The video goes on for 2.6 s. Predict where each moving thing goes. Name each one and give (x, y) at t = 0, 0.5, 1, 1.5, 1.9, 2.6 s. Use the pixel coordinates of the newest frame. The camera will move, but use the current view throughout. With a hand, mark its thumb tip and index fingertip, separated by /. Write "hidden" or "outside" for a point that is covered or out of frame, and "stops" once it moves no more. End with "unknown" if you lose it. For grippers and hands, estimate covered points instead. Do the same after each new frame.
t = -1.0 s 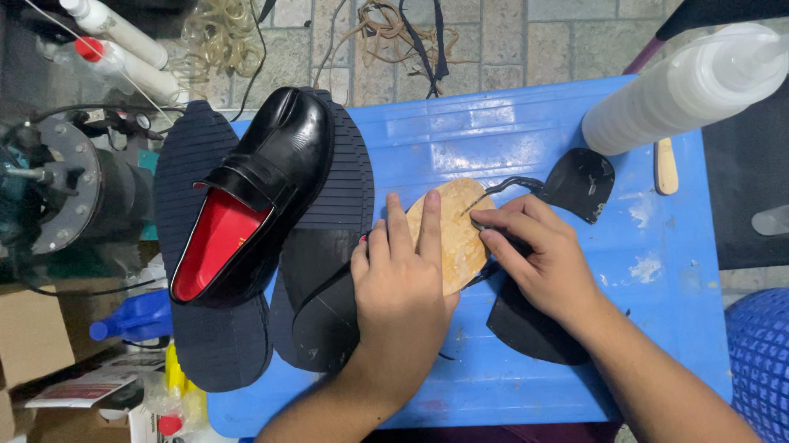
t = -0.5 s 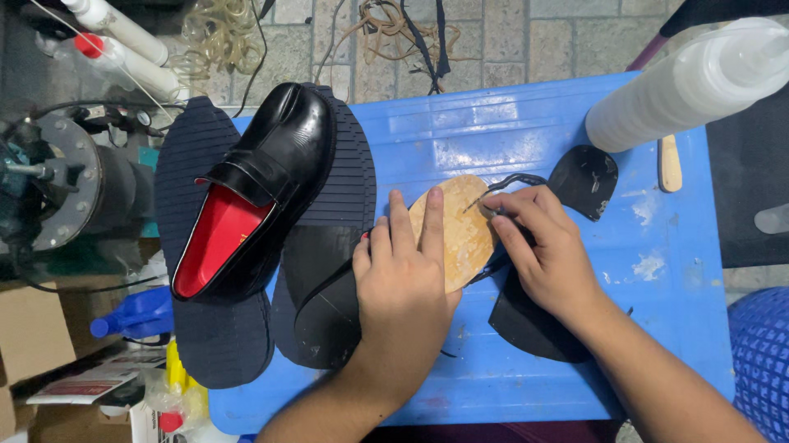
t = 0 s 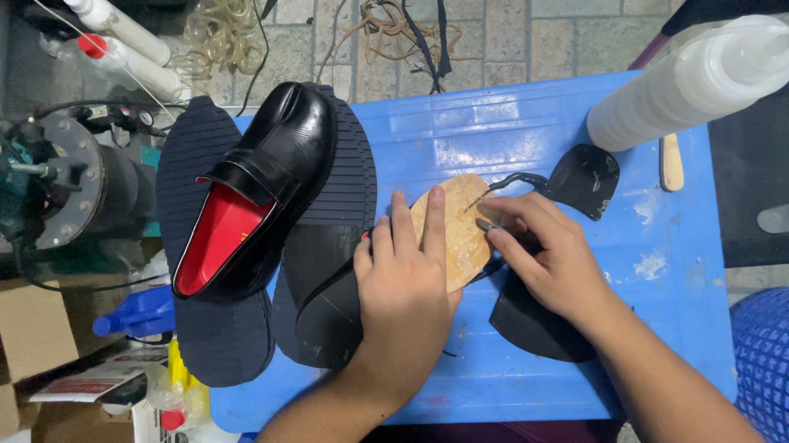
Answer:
black loafer with exposed tan sole: (422, 245) (421, 244) (429, 261) (429, 190) (412, 189) (414, 181)
left hand: (455, 277)/(433, 186) (452, 274)/(433, 186) (443, 264)/(467, 189) (441, 242)/(498, 221) (432, 275)/(432, 254) (430, 276)/(423, 271)
right hand: (494, 237)/(488, 206) (489, 229)/(481, 208) (537, 197)/(535, 175) (530, 227)/(521, 193) (481, 261)/(488, 187) (467, 273)/(473, 196)

